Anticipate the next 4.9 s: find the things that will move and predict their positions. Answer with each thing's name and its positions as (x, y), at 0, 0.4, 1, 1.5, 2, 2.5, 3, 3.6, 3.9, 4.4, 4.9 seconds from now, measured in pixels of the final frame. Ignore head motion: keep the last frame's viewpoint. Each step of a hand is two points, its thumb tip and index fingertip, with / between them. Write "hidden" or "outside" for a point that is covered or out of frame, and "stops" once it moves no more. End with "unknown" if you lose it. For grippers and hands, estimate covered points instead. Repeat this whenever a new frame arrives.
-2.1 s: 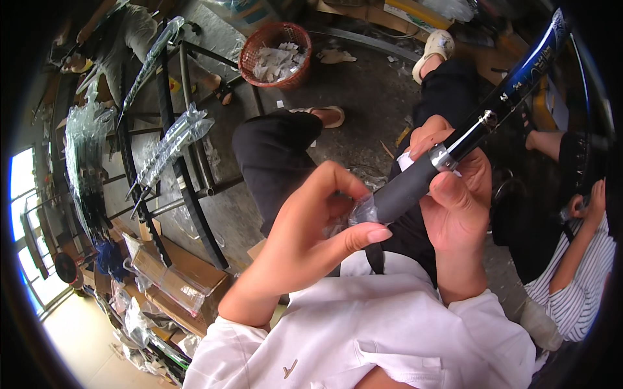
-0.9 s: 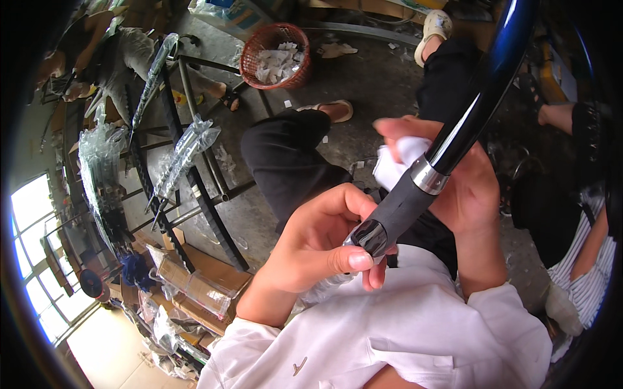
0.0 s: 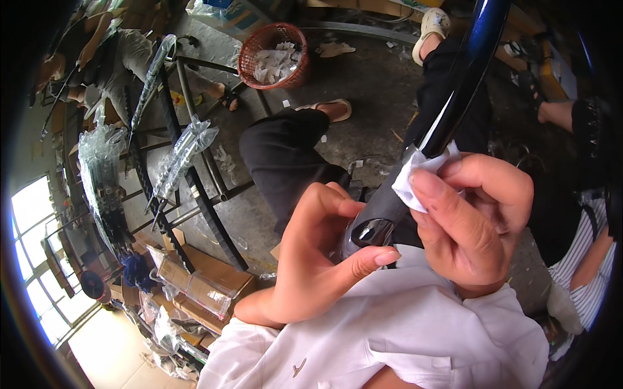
blue and black telescopic fishing rod: (391, 202) (404, 201) (417, 208) (405, 198) (402, 189) (376, 180) (375, 181) (385, 163) (376, 168) (365, 158) (361, 157)
small white wiping cloth: (419, 177) (444, 193) (447, 151) (408, 150) (452, 190) (432, 153) (440, 147) (371, 187) (414, 165) (360, 223) (401, 169)
left hand: (393, 259)/(360, 213) (376, 264)/(362, 229) (395, 252)/(395, 237) (376, 244)/(371, 213) (407, 232)/(364, 208) (331, 232)/(351, 210) (322, 223)/(370, 198) (388, 237)/(350, 192) (375, 236)/(345, 195) (351, 227)/(338, 179) (345, 243)/(333, 188)
right hand: (420, 201)/(422, 183) (433, 205)/(448, 184) (470, 180)/(487, 157) (450, 152)/(440, 145) (406, 191)/(447, 171) (419, 146)/(432, 135) (439, 153)/(449, 131) (391, 183)/(368, 173) (420, 166)/(414, 153) (375, 217)/(367, 209) (418, 169)/(422, 163)

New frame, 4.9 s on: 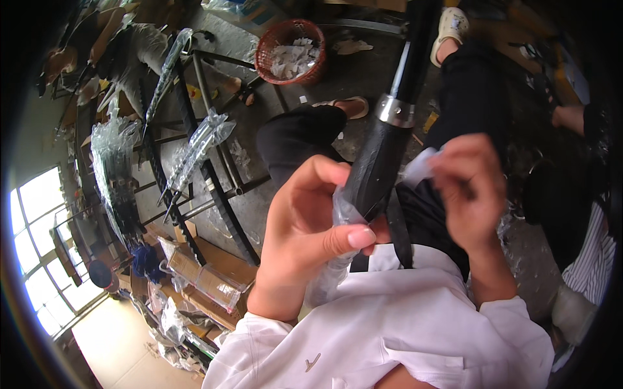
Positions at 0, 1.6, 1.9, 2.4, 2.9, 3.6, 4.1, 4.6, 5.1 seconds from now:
blue and black telescopic fishing rod: (383, 154) (388, 132) (375, 124) (299, 113) (294, 116) (407, 133) (382, 108) (421, 133) (437, 165)
small white wiping cloth: (421, 167) (438, 152) (425, 178) (379, 184) (375, 211) (468, 173) (455, 168) (470, 133) (444, 127)
left hand: (366, 239)/(354, 184) (387, 232)/(356, 177) (405, 218)/(365, 156) (356, 205)/(319, 140) (348, 226)/(325, 133) (396, 222)/(366, 163) (392, 221)/(337, 156) (406, 231)/(374, 167) (415, 248)/(395, 191)
right hand: (437, 168)/(441, 162) (450, 156)/(451, 145) (459, 154)/(447, 155) (421, 195)/(416, 174) (413, 249)/(421, 207) (452, 177)/(475, 149) (450, 140)/(455, 128) (480, 149)/(491, 135) (465, 162)/(475, 144)

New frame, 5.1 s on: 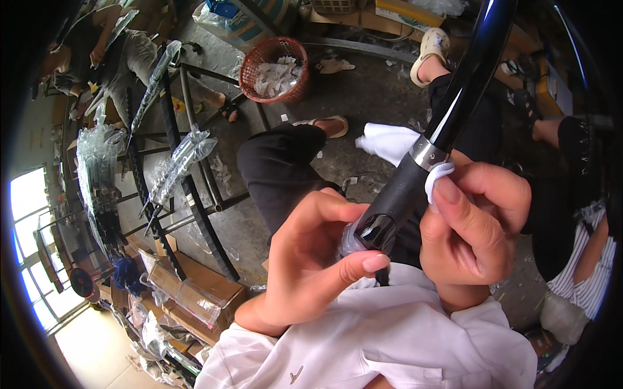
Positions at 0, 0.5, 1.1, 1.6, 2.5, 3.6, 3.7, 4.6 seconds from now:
blue and black telescopic fishing rod: (405, 187) (406, 198) (415, 197) (423, 198) (425, 199) (365, 167) (345, 155) (125, 179)
small white wiping cloth: (409, 154) (404, 167) (415, 232) (426, 224) (430, 218) (401, 196) (394, 193) (371, 155)
left hand: (384, 265)/(365, 211) (356, 244)/(378, 232) (372, 267)/(377, 219) (377, 267)/(372, 224) (378, 267)/(376, 237) (277, 264)/(310, 222) (243, 261)/(285, 219) (137, 172)/(139, 166)
right hand: (430, 185)/(436, 169) (448, 191)/(442, 178) (446, 204)/(401, 157) (456, 203)/(414, 150) (474, 210)/(425, 160) (403, 172)/(417, 164) (390, 168)/(410, 158) (364, 137)/(371, 133)

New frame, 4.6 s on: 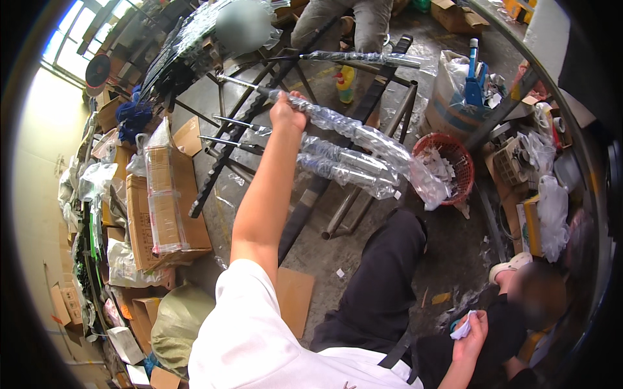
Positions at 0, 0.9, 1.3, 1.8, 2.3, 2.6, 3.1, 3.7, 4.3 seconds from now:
blue and black telescopic fishing rod: (294, 103) (342, 112) stops
small white wiping cloth: (463, 326) (448, 314) (442, 317) (447, 315) (445, 317) (445, 320) (454, 329) (476, 355) outside
left hand: (280, 93)/(289, 92) (286, 65)/(286, 58) (592, 248)/(596, 259) unknown
right hand: (472, 314)/(476, 315) (456, 303)/(453, 299) (452, 308)/(449, 305) (455, 307)/(452, 305) (452, 310)/(450, 307) (454, 312)/(453, 310) (466, 321)/(465, 323) (509, 352)/(510, 355) outside/(519, 357)

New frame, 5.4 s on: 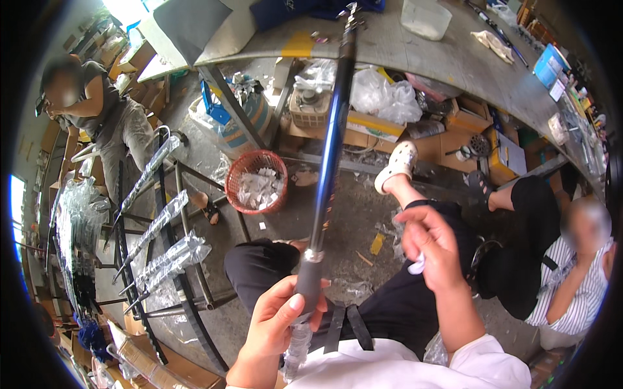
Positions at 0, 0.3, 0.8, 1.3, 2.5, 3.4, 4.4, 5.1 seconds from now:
blue and black telescopic fishing rod: (309, 279) (276, 271) (293, 248) (289, 235) (281, 239) (317, 298) (355, 311) (360, 311)
small white wiping cloth: (418, 264) (456, 131) (458, 23) (457, 30) (463, 20) (393, 300) (402, 331) (401, 326)
small white paper card: hidden hidden hidden hidden outside (377, 274) (387, 310) (386, 306)
left hand: (299, 298)/(320, 283) (272, 287)/(287, 277) (294, 264)/(298, 249) (290, 249)/(295, 237) (286, 254)/(284, 249) (305, 331)/(324, 306) (334, 342)/(350, 316) (357, 343)/(349, 315)
right hand: (415, 225)/(398, 221) (449, 122)/(438, 117) (429, 22)/(423, 12) (425, 35)/(423, 22) outside (368, 281)/(373, 264) (389, 309)/(390, 308) (391, 306)/(389, 306)

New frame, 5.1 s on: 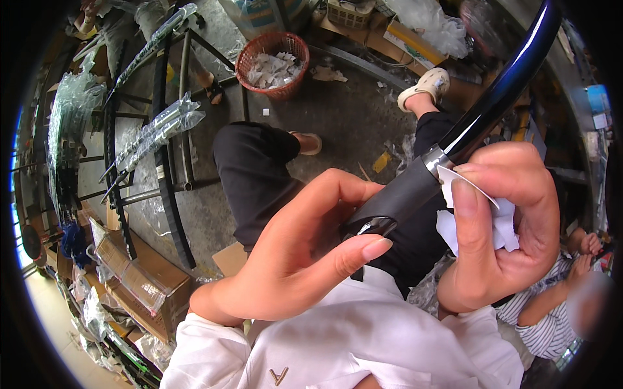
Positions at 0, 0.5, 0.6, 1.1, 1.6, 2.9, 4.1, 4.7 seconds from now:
blue and black telescopic fishing rod: (404, 193) (394, 186) (384, 182) (385, 191) (389, 195) (307, 130) (286, 101) (351, 175)
small white wiping cloth: (477, 226) (484, 226) (478, 225) (485, 234) (479, 229) (394, 150) (330, 134) (422, 178)
small white paper card: (460, 184) (516, 179) (497, 189) (455, 207) (445, 203) (377, 110) hidden hidden
left hand: (393, 246)/(380, 200) (367, 222)/(368, 194) (348, 201)/(368, 196) (352, 207)/(373, 173) (366, 222)/(358, 204) (279, 132)/(312, 144) (317, 138)/(301, 111) (344, 215)/(356, 197)
right hand: (464, 189)/(472, 182) (496, 192)/(504, 173) (488, 200)/(496, 176) (454, 219)/(466, 201) (442, 221)/(456, 207) (384, 112)/(383, 112) (354, 129)/(339, 105) (397, 183)/(424, 175)

